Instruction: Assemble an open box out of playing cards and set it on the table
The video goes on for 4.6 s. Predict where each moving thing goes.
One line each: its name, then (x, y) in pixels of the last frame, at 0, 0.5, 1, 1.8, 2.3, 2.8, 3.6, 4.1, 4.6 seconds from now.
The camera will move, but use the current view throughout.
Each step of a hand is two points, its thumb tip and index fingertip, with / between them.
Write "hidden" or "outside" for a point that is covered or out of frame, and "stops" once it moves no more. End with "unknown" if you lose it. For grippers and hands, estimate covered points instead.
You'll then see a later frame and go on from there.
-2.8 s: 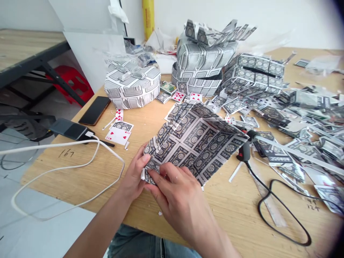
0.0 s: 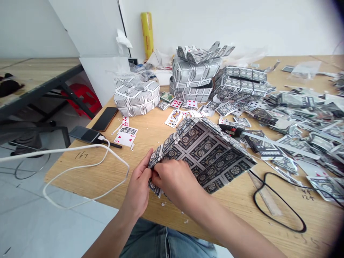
open rectangular playing-card box: (200, 156) (192, 150) (183, 148) (172, 147) (169, 148) (172, 148) (173, 147) (172, 153) (172, 142)
right hand: (158, 174)/(160, 180) (162, 183)/(160, 189) (164, 173)/(164, 179) (177, 171)/(172, 179) (164, 170)/(168, 175) (168, 173)/(174, 180) (166, 170)/(168, 180) (217, 155)/(214, 140) (199, 145)/(204, 129)

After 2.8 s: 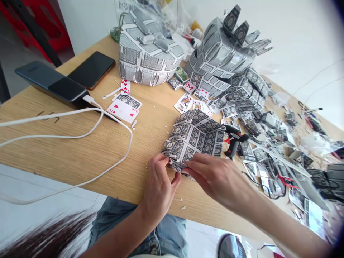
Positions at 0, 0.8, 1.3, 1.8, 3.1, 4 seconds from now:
open rectangular playing-card box: (195, 140) (197, 139) (194, 145) (196, 133) (193, 114) (198, 126)
left hand: (174, 169)/(171, 159) (177, 171)/(173, 160) (169, 167)/(150, 136) (174, 143)/(156, 105) (172, 100)/(163, 83) unknown
right hand: (187, 168)/(188, 174) (182, 163)/(181, 173) (232, 156)/(233, 141) (223, 143)/(226, 127) (215, 123)/(217, 109) (211, 132)/(215, 124)

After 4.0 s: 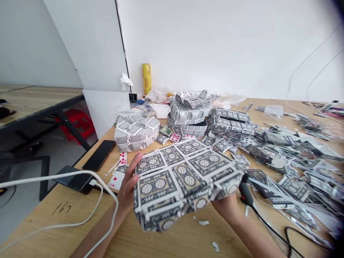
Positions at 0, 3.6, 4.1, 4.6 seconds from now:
open rectangular playing-card box: (185, 181) (172, 165) (169, 173) (168, 165)

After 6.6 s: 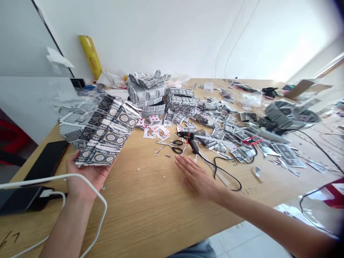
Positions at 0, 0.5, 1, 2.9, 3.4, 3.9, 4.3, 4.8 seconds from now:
open rectangular playing-card box: (107, 130) (106, 127) (113, 128) hidden (128, 139) (130, 139) stops
red utility knife: (252, 140) (252, 140) (252, 140) (252, 140) (225, 151) (192, 165) (160, 178) (157, 173)
right hand: (180, 182)/(171, 164) (139, 171)/(132, 158) (119, 178)/(117, 163) unknown

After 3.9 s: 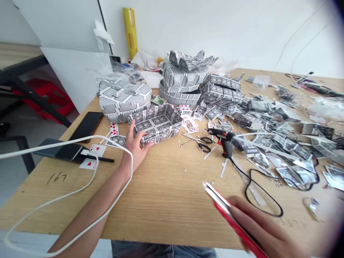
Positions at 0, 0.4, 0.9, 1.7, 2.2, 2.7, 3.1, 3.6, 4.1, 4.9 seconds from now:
red utility knife: (220, 169) (180, 171) (178, 165) (174, 160) (183, 232) (182, 206) (172, 182) (177, 203) (186, 217) (177, 214)
left hand: (150, 142)/(147, 136) (150, 142)/(147, 137) (151, 142)/(148, 137) (153, 149)/(142, 136) (171, 187)/(178, 189) (174, 196)/(178, 189) (138, 188)/(142, 181) (157, 176)/(163, 175) (170, 193)/(174, 189) (133, 188)/(139, 176)

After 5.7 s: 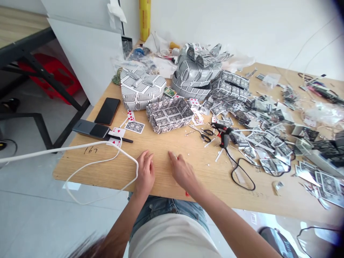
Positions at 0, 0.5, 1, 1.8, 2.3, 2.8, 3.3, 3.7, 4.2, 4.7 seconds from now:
red utility knife: (180, 174) (184, 182) (180, 182) (171, 167) (160, 172) (156, 161) (162, 162) (196, 164) (192, 177) (187, 162)
left hand: (151, 162)/(155, 155) (151, 161)/(155, 154) (152, 162)/(153, 150) (150, 161)/(149, 148) (139, 160)/(136, 148) (140, 160)/(137, 148) (144, 160)/(142, 146) (172, 160)/(163, 146) (156, 150)/(159, 140) (167, 129)/(163, 118)
right hand: (175, 168)/(171, 157) (172, 157)/(169, 150) (169, 161)/(165, 152) (164, 155)/(161, 146) (151, 163)/(148, 155) (152, 156)/(150, 149) (157, 154)/(153, 147) (186, 151)/(183, 144) (186, 165)/(180, 155) (184, 152)/(180, 142)

